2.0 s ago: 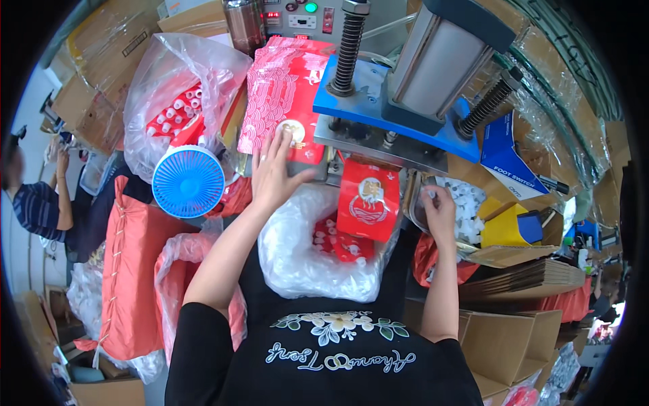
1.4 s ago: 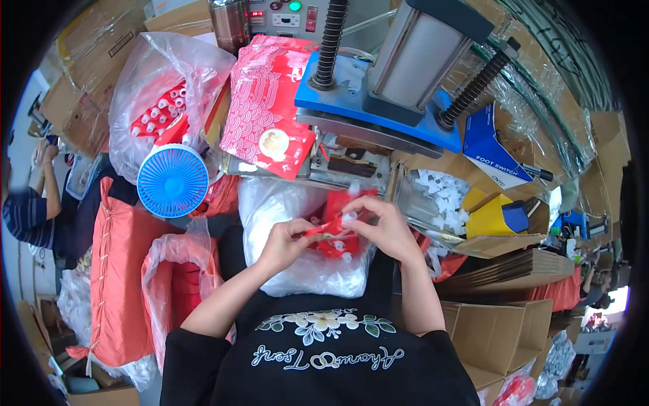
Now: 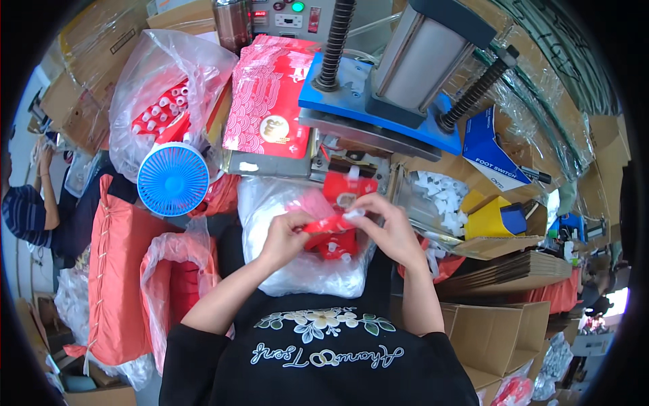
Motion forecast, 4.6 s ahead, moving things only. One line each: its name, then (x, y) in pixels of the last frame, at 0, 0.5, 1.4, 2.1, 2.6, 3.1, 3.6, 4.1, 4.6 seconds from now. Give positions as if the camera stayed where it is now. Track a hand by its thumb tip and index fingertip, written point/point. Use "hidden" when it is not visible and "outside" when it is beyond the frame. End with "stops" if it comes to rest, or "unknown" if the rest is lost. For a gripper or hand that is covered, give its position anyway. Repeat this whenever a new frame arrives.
red printed pouch: (321, 217) (351, 202) (345, 188) hidden hidden hidden hidden hidden hidden
red printed pouch: (270, 106) (270, 106) (306, 202) (351, 200) (353, 196) hidden hidden hidden hidden
red printed pouch: hidden hidden (267, 107) (267, 107) (266, 155) (333, 237) (347, 200) (353, 198) hidden
red printed pouch: hidden hidden hidden hidden (271, 104) (271, 104) (271, 104) (273, 165) (334, 233)
white plastic spout: (353, 215) (360, 155) (354, 159) hidden hidden hidden hidden hidden hidden
white plastic spout: hidden hidden hidden hidden (423, 196) (353, 214) hidden hidden hidden
white plastic spout: hidden hidden hidden hidden hidden hidden hidden (416, 195) (351, 210)
left hand: (310, 230)/(314, 224) (348, 181)/(348, 189) (302, 218)/(306, 212) (345, 179)/(345, 184) (264, 184)/(264, 176) (324, 233)/(323, 232) (340, 178)/(339, 183) (269, 187)/(271, 182) (328, 230)/(327, 232)
right hand: (356, 217)/(359, 207) (425, 186)/(430, 177) (376, 205)/(380, 193) (421, 201)/(427, 192) (417, 198)/(421, 189) (351, 220)/(352, 204) (412, 199)/(413, 191) (412, 196)/(416, 187) (349, 214)/(355, 199)

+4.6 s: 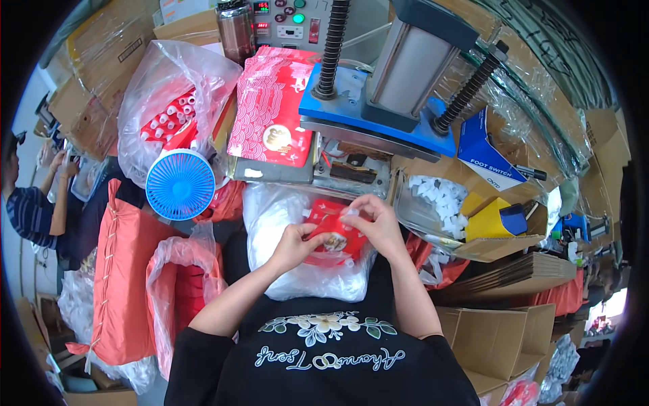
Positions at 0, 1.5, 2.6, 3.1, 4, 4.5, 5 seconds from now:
red printed pouch: (273, 114) (338, 224) (350, 204) (353, 201) hidden hidden hidden
red printed pouch: hidden (268, 116) (268, 116) (272, 160) (352, 202) (352, 200) hidden
red printed pouch: hidden hidden hidden (272, 111) (272, 111) (277, 149) (335, 229)
left hand: (328, 233)/(327, 236) (324, 215)/(326, 214) (342, 184)/(345, 190) (276, 189)/(276, 177) (345, 179)/(347, 187) (276, 190)/(275, 170) (324, 235)/(323, 232)
right hand: (348, 217)/(354, 203) (422, 214)/(421, 205) (407, 196)/(407, 187) (408, 200)/(411, 189) (431, 199)/(435, 192) (420, 195)/(419, 189) (353, 223)/(350, 211)

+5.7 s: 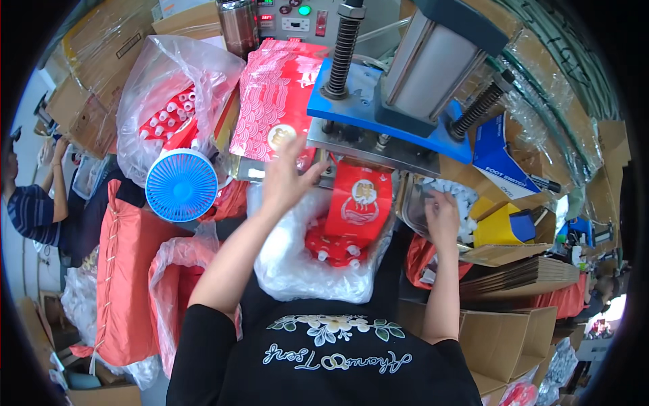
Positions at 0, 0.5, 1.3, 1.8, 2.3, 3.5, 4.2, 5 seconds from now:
red printed pouch: (276, 112) (319, 208) (355, 202) (363, 204) hidden hidden hidden hidden
red printed pouch: hidden (277, 109) (277, 109) (296, 172) (352, 243) (362, 193) hidden hidden
red printed pouch: hidden hidden hidden (281, 110) (281, 110) (317, 208) (357, 206) (356, 199)
red printed pouch: hidden hidden hidden hidden hidden (278, 109) (278, 109) (305, 198)
white plastic spout: hidden hidden hidden (436, 208) (370, 222) (364, 167) hidden hidden
white plastic spout: hidden hidden hidden hidden hidden (372, 209) (367, 192) (360, 172)
left hand: (322, 171)/(308, 149) (313, 223)/(315, 219) (340, 173)/(338, 171) (287, 193)/(287, 187) (336, 238)/(337, 236) (314, 226)/(316, 221) (348, 183)/(351, 186) (304, 217)/(307, 207)
right hand: (429, 203)/(431, 195) (371, 211)/(379, 203) (432, 205)/(441, 192) (429, 209)/(433, 203) (364, 232)/(368, 217) (377, 210)/(377, 202) (433, 190)/(437, 183) (387, 208)/(388, 195)

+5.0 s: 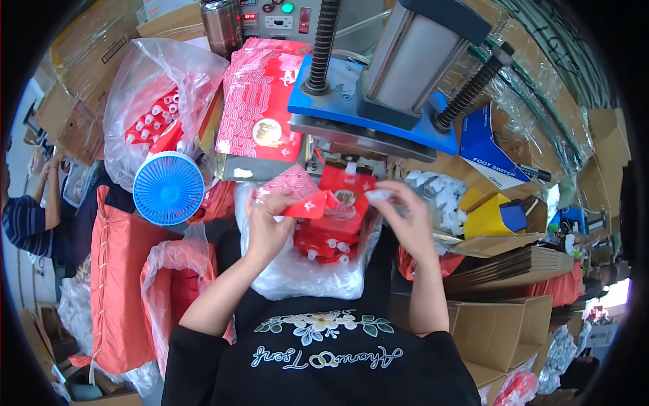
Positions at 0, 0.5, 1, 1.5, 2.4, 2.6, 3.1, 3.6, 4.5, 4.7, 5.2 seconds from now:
red printed pouch: (295, 195) (339, 222) (351, 205) (352, 196) hidden hidden hidden hidden hidden hidden hidden
red printed pouch: (262, 108) (262, 108) (262, 108) (265, 116) (351, 206) (350, 200) (354, 199) hidden hidden hidden hidden
red printed pouch: hidden hidden hidden hidden (266, 109) (266, 109) (270, 166) (345, 225) (354, 189) (354, 189) hidden
red printed pouch: hidden hidden hidden hidden hidden hidden (271, 110) (271, 110) (276, 170) (307, 202) (351, 206)
white plastic spout: (377, 195) (370, 205) (358, 158) hidden hidden hidden hidden hidden hidden hidden hidden
white plastic spout: hidden hidden hidden hidden hidden hidden (416, 190) (363, 203) hidden hidden hidden
white plastic spout: hidden hidden hidden hidden hidden hidden hidden hidden hidden (371, 202) (358, 160)
left hand: (295, 214)/(298, 204) (326, 223)/(324, 218) (344, 186)/(346, 194) (288, 177)/(277, 149) (343, 188)/(345, 192) (342, 177)/(344, 180) (269, 187)/(272, 180) (337, 218)/(336, 221) (271, 190)/(270, 184) (305, 218)/(305, 215) (344, 186)/(346, 192)
right hand: (379, 203)/(379, 190) (372, 209)/(371, 199) (422, 185)/(432, 174) (433, 189)/(438, 180) (419, 191)/(425, 182) (432, 207)/(436, 204) (411, 195)/(417, 187) (363, 209)/(365, 190) (425, 193)/(427, 182) (373, 210)/(374, 198) (412, 185)/(418, 176)

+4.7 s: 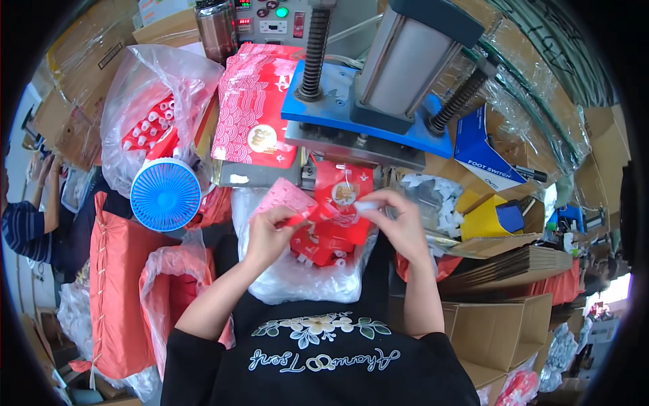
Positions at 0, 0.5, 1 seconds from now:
red printed pouch: (301, 207) (345, 211) (345, 204)
white plastic spout: (365, 206) (352, 164) hidden
left hand: (301, 223)/(300, 220) (338, 191)/(340, 196) (277, 183)/(268, 155)
right hand: (368, 214)/(369, 203) (407, 188)/(413, 179) (418, 191)/(421, 187)

